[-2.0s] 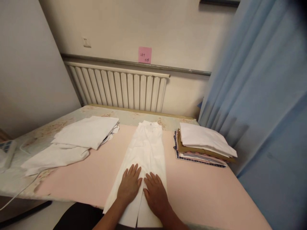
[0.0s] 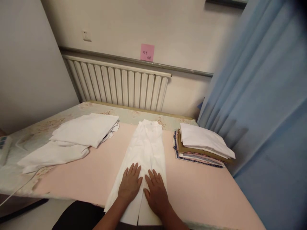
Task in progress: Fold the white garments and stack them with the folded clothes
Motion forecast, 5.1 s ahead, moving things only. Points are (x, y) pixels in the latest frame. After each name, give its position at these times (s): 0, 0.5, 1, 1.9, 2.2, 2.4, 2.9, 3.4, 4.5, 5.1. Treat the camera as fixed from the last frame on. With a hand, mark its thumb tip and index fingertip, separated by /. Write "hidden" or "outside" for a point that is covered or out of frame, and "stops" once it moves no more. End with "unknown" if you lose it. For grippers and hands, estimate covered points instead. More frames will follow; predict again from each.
right hand: (147, 189)/(145, 176) (146, 188)/(145, 177) (147, 188)/(145, 177) (147, 187)/(145, 177) (146, 187)/(145, 177) (146, 187)/(145, 177) (149, 190)/(147, 179) (171, 182)/(171, 176) unknown

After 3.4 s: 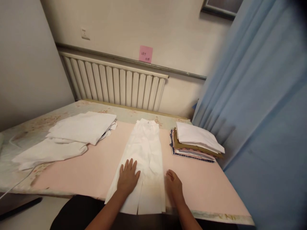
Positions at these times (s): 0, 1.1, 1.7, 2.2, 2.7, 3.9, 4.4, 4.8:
white shirt: (142, 162) (143, 164) (142, 165) (142, 168) (143, 180) (143, 153) stops
left hand: (137, 171)/(136, 162) (111, 185)/(110, 189) (116, 196)/(115, 196) (116, 202)/(121, 199) unknown

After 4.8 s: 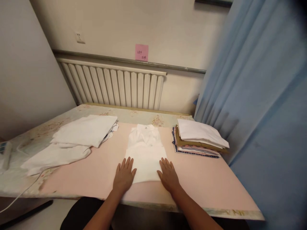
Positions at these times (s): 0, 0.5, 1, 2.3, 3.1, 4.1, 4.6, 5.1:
left hand: (135, 169)/(133, 159) (133, 170)/(132, 161) (133, 170)/(132, 161) (149, 168)/(150, 159) (154, 171)/(154, 161) (140, 171)/(141, 161) (140, 171)/(141, 161) unknown
right hand: (159, 171)/(159, 161) (159, 170)/(160, 162) (159, 170)/(160, 162) (160, 170)/(160, 162) (160, 170)/(160, 162) (152, 168)/(152, 160) (143, 173)/(143, 163) (150, 171)/(150, 161)

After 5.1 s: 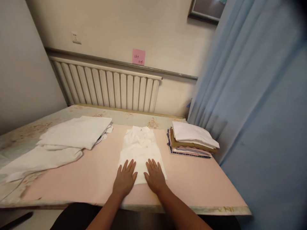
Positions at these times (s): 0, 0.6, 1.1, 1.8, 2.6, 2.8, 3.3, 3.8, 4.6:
right hand: (145, 173)/(146, 162) (154, 172)/(154, 162) (154, 171)/(154, 162) (154, 172)/(154, 163) (154, 172)/(152, 162) (155, 172)/(152, 162) (142, 165)/(141, 156) (147, 159)/(146, 152) (151, 157)/(151, 151)

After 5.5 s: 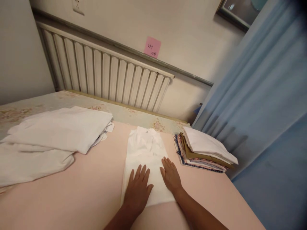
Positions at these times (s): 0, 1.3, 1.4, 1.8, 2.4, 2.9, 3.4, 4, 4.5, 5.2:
left hand: (149, 183)/(150, 170) (143, 176)/(142, 165) stops

